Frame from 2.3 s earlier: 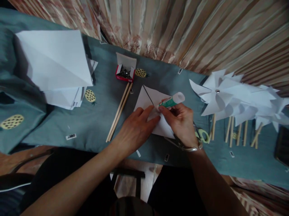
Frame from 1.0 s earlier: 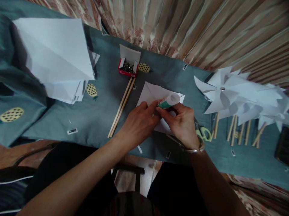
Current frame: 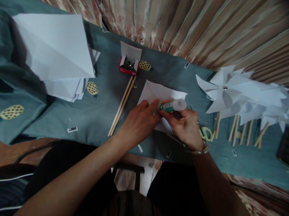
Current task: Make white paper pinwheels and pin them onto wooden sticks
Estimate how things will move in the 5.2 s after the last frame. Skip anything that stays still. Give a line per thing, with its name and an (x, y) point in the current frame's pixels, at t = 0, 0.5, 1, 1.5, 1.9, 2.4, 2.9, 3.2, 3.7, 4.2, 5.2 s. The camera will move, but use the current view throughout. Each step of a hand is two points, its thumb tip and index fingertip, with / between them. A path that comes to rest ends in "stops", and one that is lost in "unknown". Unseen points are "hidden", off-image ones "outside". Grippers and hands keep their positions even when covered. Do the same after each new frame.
green and white glue stick: (172, 106) (174, 105) (176, 104) (178, 103) (178, 102) (175, 102) (182, 101) (192, 100) (172, 106) (168, 110) (97, 100)
left hand: (155, 117)/(158, 115) (153, 118)/(161, 113) (155, 117)/(160, 115) (155, 118)/(160, 115) (156, 118)/(160, 116) (155, 118)/(160, 115) (154, 118)/(160, 115) (155, 117)/(164, 110) (155, 117)/(161, 104) (154, 121)/(161, 105) (98, 107)/(104, 90)
right hand: (161, 112)/(161, 105) (163, 111)/(164, 105) (164, 110)/(164, 105) (165, 108)/(165, 104) (165, 107)/(166, 103) (164, 108)/(164, 103) (172, 105)/(171, 104) (193, 100)/(187, 96) (185, 105)/(176, 102) (172, 116)/(167, 110) (184, 126)/(175, 117)

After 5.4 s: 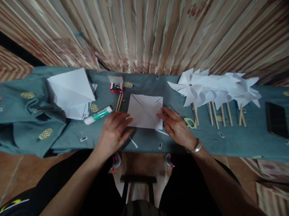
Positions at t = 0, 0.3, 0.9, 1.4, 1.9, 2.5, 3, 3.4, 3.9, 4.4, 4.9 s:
left hand: (130, 128)/(131, 118) (145, 127)/(146, 123) (142, 123)/(143, 125) (143, 124)/(145, 118) (144, 126)/(147, 122) (144, 125)/(148, 123) (145, 125)/(147, 123) (142, 124)/(147, 122) (135, 118)/(141, 115) stops
right hand: (165, 123)/(156, 115) (165, 123)/(156, 117) (155, 122)/(151, 116) (150, 116)/(149, 117) (150, 117)/(150, 118) (149, 117)/(143, 114) (151, 116)/(143, 113) (159, 105)/(156, 95) (158, 114)/(151, 107) (149, 115)/(141, 110) (161, 105)/(159, 99)

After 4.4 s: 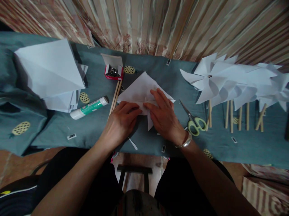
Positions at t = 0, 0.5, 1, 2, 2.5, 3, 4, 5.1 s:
white pinwheel paper with diagonal cuts: (145, 101) (147, 101) (154, 99) (149, 105) (152, 109) (152, 109) (151, 110) (153, 107)
left hand: (136, 115)/(143, 112) (135, 114)/(144, 111) (139, 109)/(148, 108) (154, 126)/(154, 127) (152, 131)/(155, 126) (150, 129)/(154, 125) (149, 128)/(152, 127) (148, 120)/(152, 115)
right hand: (153, 112)/(144, 104) (169, 101)/(168, 92) (188, 105)/(185, 94) (175, 117)/(165, 113) (160, 124)/(158, 124) (157, 117)/(155, 119) (155, 117)/(147, 113) (179, 115)/(173, 112)

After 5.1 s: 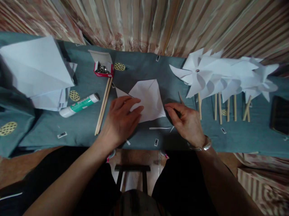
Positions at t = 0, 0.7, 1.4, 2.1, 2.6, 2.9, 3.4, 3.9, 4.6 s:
left hand: (139, 115)/(143, 110) (145, 124)/(146, 127) (144, 127)/(144, 128) (143, 129)/(147, 125) (143, 129)/(146, 126) (143, 128)/(145, 126) (144, 128)/(146, 123) (141, 124)/(143, 116) (144, 126)/(146, 125)
right hand: (168, 109)/(164, 107) (163, 120)/(155, 114) (151, 113)/(149, 113) (147, 111)/(146, 109) (147, 113)/(139, 109) (147, 118)/(140, 109) (162, 100)/(159, 85) (164, 109)/(164, 102) (161, 116)/(156, 111)

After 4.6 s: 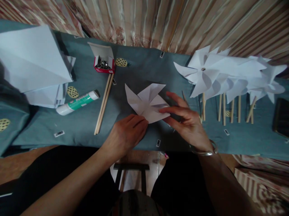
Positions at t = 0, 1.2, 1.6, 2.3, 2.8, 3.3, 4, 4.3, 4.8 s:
white pinwheel paper with diagonal cuts: (148, 105) (146, 104) (145, 106) (145, 105) (141, 110) (131, 115) outside outside outside
left hand: (146, 127)/(148, 125) (147, 128)/(151, 123) (131, 117)/(134, 115) (131, 118)/(125, 105) (139, 111)/(139, 109) (136, 120)/(133, 109) outside outside outside
right hand: (164, 116)/(159, 111) (153, 111)/(146, 109) (156, 117)/(145, 108) (153, 115)/(145, 108) (152, 118)/(141, 110) (135, 144)/(132, 118) (97, 63)/(99, 65) (97, 63)/(98, 66) (96, 51)/(97, 57)

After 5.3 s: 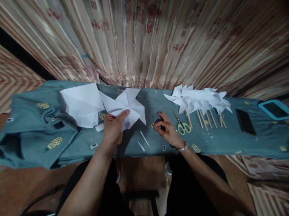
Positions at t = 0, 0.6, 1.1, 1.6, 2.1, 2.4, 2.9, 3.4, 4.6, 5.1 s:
white pinwheel paper with diagonal cuts: (127, 108) (143, 107) (144, 109) (156, 115) (156, 117) (156, 117) (156, 117) (157, 118) (159, 121) (159, 122)
silver thumbtack: (154, 127) (156, 127) (158, 124) (160, 120) (159, 121) (159, 121) (159, 121) (160, 121) (160, 123) (159, 124)
left hand: (130, 110)/(126, 109) (147, 110)/(144, 109) (148, 113)/(145, 110) (159, 119)/(157, 118) (158, 120)/(157, 119) (158, 121)/(157, 120) (158, 121)/(158, 120) (159, 123)/(158, 121) (159, 124)/(159, 124) (160, 126)/(158, 127)
right hand: (155, 127)/(154, 128) (157, 127)/(155, 128) (162, 126)/(160, 130) (162, 123)/(159, 125) (161, 122)/(160, 123) (162, 122)/(160, 123) (162, 122)/(161, 124) (162, 122)/(161, 123) (161, 124)/(179, 102) (161, 124)/(174, 106)

